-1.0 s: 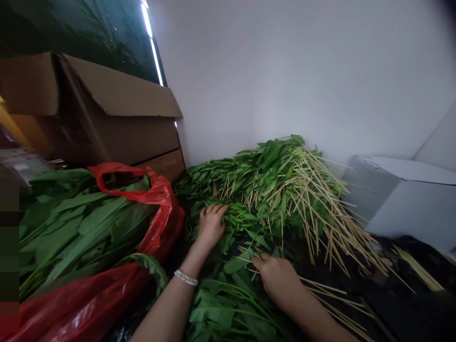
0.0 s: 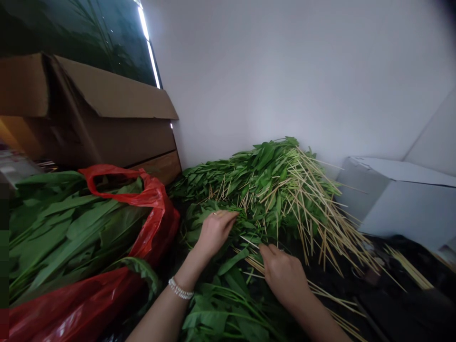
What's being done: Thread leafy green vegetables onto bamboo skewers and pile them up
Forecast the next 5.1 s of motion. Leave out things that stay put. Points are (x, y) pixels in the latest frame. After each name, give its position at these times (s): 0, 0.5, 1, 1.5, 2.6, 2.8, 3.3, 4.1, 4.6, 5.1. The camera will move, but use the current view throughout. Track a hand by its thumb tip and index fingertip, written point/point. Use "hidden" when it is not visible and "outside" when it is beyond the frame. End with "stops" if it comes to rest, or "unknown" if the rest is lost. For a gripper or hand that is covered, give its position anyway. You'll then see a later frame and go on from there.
bamboo skewer: (258, 247) (261, 246) (261, 244) (264, 234) (261, 236) (261, 238) (260, 239) (274, 236) (270, 239) (264, 235)
leafy green sprig: hidden hidden (221, 217) (237, 233) (236, 232) (237, 232) (237, 234) (294, 268) (282, 273) (256, 262)
leafy green sprig: hidden hidden hidden hidden hidden hidden hidden hidden (233, 251) (230, 229)
left hand: (234, 219)/(240, 215) (231, 231)/(235, 231) (226, 211)/(230, 207) (248, 224)/(249, 220) (245, 221)/(246, 220) (247, 223)/(246, 221) (245, 224)/(246, 224) (236, 222)/(236, 222) (227, 253)/(236, 252) (240, 217)/(243, 214)
right hand: (269, 256)/(261, 254) (270, 254)/(264, 252) (270, 251)/(265, 252) (274, 245)/(265, 235) (271, 246)/(262, 236) (270, 247)/(261, 237) (270, 250)/(259, 238) (279, 244)/(275, 249) (277, 244)/(271, 249) (272, 246)/(264, 239)

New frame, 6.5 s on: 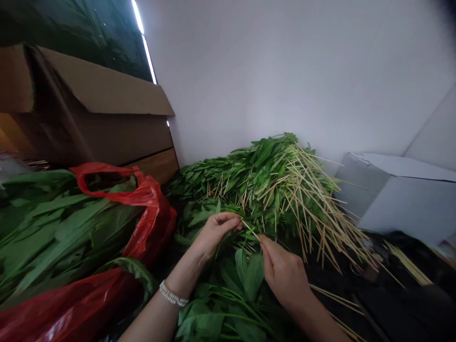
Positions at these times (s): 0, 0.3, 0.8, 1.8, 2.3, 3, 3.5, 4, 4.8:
bamboo skewer: (257, 237) (258, 237) (257, 237) (257, 238) (257, 238) (256, 240) (256, 241) (266, 235) (258, 251)
leafy green sprig: (253, 264) (254, 264) (253, 264) (253, 265) (253, 265) (253, 267) (253, 268) (256, 266) (253, 275)
leafy green sprig: (231, 234) (231, 234) (231, 234) (231, 235) (230, 236) (227, 245) (230, 252) (241, 262) (243, 280)
left hand: (242, 219)/(241, 219) (242, 220)/(242, 220) (241, 219)/(241, 219) (241, 220)/(242, 221) (242, 221)/(242, 222) (243, 225)/(243, 226) (251, 235)/(249, 233) (237, 213)/(247, 224) (230, 221)/(234, 218)
right hand: (266, 248)/(256, 236) (267, 247)/(257, 236) (266, 248)/(256, 236) (267, 248)/(256, 237) (267, 248)/(256, 238) (267, 251)/(255, 239) (264, 249)/(256, 243) (273, 245)/(265, 243) (264, 256)/(262, 267)

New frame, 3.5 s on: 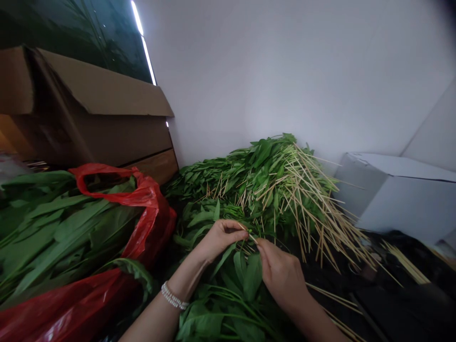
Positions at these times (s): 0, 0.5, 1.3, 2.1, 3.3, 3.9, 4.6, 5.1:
bamboo skewer: (255, 241) (264, 235) (257, 250) (257, 242) (259, 237) (259, 238) (259, 240) (291, 240)
leafy green sprig: (229, 252) (239, 262) (242, 280) (242, 273) (240, 268) (239, 268) (236, 268) hidden
leafy green sprig: hidden hidden (229, 222) (229, 221) (233, 229) (234, 231) (242, 245) (264, 268)
left hand: (250, 235)/(248, 233) (236, 214)/(246, 224) (229, 221)/(233, 218) (232, 218)/(238, 217) (242, 222)/(244, 220) (244, 226)/(246, 224) (248, 231)/(251, 238) (225, 239)/(239, 242)
right hand: (263, 249)/(255, 243) (272, 245)/(264, 243) (263, 256)/(261, 267) (265, 249)/(262, 257) (266, 245)/(260, 246) (266, 246)/(259, 247) (268, 247)/(260, 248) (294, 248)/(288, 258)

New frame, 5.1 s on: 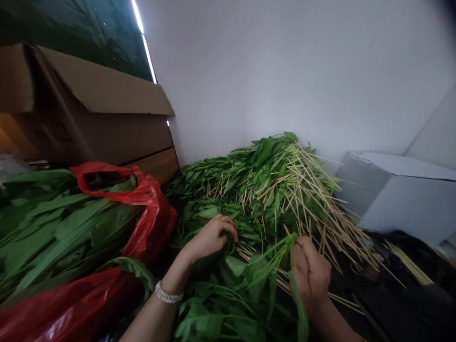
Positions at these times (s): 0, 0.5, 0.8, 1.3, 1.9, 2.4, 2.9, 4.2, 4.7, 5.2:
bamboo skewer: (292, 239) (268, 243) (257, 240) (259, 238) (259, 238) (259, 239) (258, 241) (259, 255) (259, 243) (256, 239)
leafy green sprig: (265, 268) (246, 270) (239, 257) hidden hidden hidden hidden hidden hidden hidden
broad-leafed green sprig: (229, 239) (221, 242) (218, 243) (222, 244) (229, 246) (230, 247) (231, 249) (234, 284) hidden hidden
leafy green sprig: hidden hidden hidden hidden hidden hidden hidden (229, 233) (230, 219) (234, 229)
left hand: (226, 238)/(240, 242) (241, 229)/(243, 221) (239, 220)/(239, 216) (244, 226)/(247, 223) (244, 227)/(247, 225) (246, 229)/(248, 224) (245, 230)/(245, 228) (221, 246)/(234, 250) (237, 220)/(235, 211) (239, 220)/(242, 216)
right hand: (296, 248)/(289, 258) (274, 252)/(268, 257) (264, 249)/(258, 252) (268, 246)/(259, 244) (267, 247)/(259, 244) (266, 247)/(259, 246) (265, 248)/(258, 249) (264, 261)/(265, 276) (264, 245)/(261, 248) (262, 246)/(254, 245)

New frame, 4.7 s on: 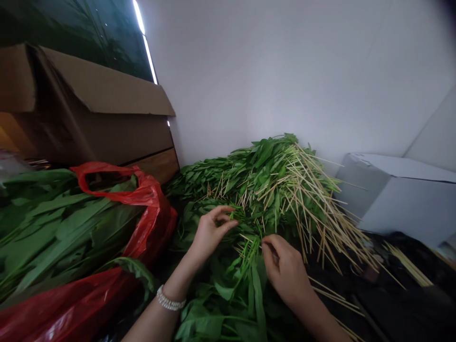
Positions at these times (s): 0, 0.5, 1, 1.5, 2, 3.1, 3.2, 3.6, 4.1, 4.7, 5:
bamboo skewer: (259, 244) (257, 240) (258, 239) (257, 240) (257, 240) (249, 267) (249, 266) (254, 247) (255, 248) (255, 241) (257, 241)
leafy green sprig: (230, 219) (235, 230) (234, 235) (235, 238) (237, 244) hidden hidden hidden hidden hidden hidden
leafy green sprig: hidden hidden hidden hidden hidden (227, 234) (228, 234) (235, 220) (234, 219) (234, 224) (236, 225)
left hand: (238, 221)/(236, 211) (240, 221)/(243, 217) (241, 224)/(244, 222) (241, 226)/(245, 227) (245, 232)/(250, 229) (228, 241)/(230, 240) (228, 238)/(229, 240) (238, 222)/(240, 216) stops
right hand: (264, 246)/(262, 249) (262, 246)/(254, 246) (265, 247)/(256, 240) (265, 248)/(255, 241) (266, 248)/(255, 241) (255, 268)/(264, 284) (254, 268)/(263, 285) (257, 250)/(260, 264) (259, 249)/(255, 255) (261, 248)/(252, 245) (263, 247)/(254, 243)

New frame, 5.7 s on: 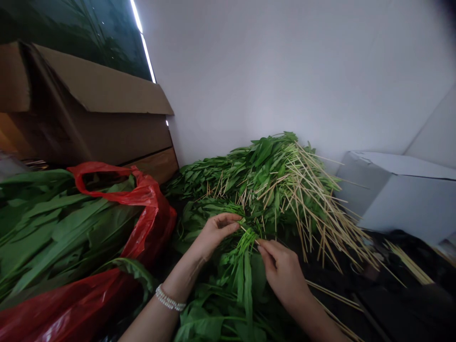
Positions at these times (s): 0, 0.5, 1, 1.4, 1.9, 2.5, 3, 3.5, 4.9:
bamboo skewer: (256, 241) (255, 243) (255, 242) (267, 235) (241, 276) (243, 272) (258, 243) (258, 242) (255, 236)
leafy green sprig: (237, 226) (239, 232) (243, 236) hidden hidden hidden hidden hidden hidden
leafy green sprig: hidden hidden hidden hidden (227, 230) (227, 220) (231, 230) (231, 233) (223, 234)
left hand: (242, 226)/(242, 220) (243, 230)/(243, 228) (248, 234)/(246, 233) (231, 213)/(237, 217) (227, 233)/(232, 232) (228, 219)/(231, 219) (235, 218)/(239, 217) (239, 223)/(241, 221) (235, 221)/(235, 221)
right hand: (262, 248)/(252, 243) (261, 250)/(252, 244) (262, 250)/(252, 244) (272, 245)/(266, 243) (248, 281)/(248, 290) (250, 277)/(250, 288) (262, 249)/(258, 254) (262, 249)/(258, 254) (266, 247)/(258, 246)

